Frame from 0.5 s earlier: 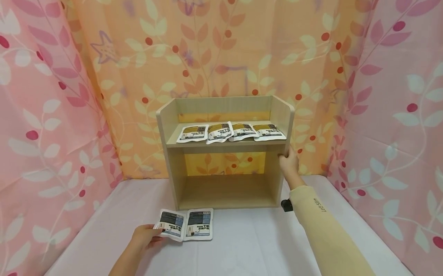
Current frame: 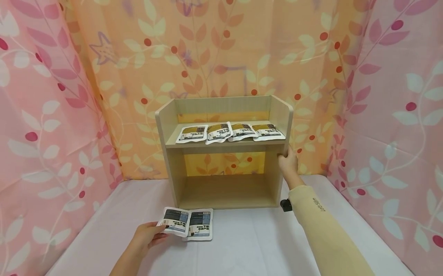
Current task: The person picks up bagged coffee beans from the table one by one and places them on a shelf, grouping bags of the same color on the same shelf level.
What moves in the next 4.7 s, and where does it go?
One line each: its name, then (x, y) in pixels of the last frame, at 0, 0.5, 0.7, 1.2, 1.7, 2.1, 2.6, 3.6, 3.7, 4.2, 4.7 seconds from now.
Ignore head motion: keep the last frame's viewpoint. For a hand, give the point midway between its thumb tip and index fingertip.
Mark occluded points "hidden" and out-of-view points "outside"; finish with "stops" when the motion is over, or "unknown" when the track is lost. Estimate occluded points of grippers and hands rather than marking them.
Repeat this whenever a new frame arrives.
white coffee bag with blue and black label: (175, 222) (183, 217) (185, 215) (191, 214) (194, 211) (194, 208) (195, 204) (195, 198) stops
left hand: (162, 228) (170, 223) (173, 221) (179, 219) (182, 215) (180, 212) (182, 208) (181, 205) (181, 205) (181, 209) (176, 218)

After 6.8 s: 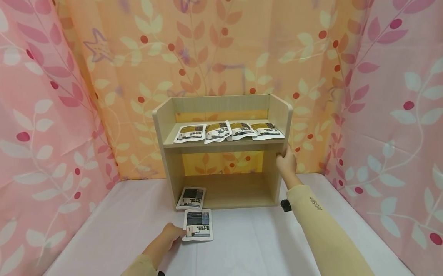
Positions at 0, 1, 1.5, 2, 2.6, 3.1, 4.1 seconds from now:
white coffee bag with blue and black label: (198, 225) (199, 230) (208, 229) (218, 223) (225, 214) (228, 210) (230, 202)
left hand: (178, 234) (185, 240) (194, 235) (203, 226) (211, 218) (214, 214) (214, 209)

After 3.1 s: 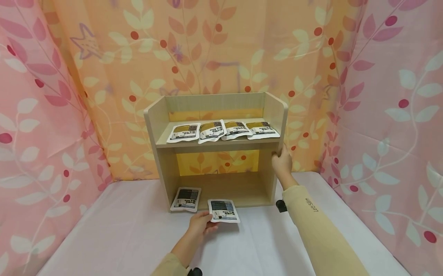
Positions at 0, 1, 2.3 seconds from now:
white coffee bag with blue and black label: (224, 211) (225, 202) (230, 197)

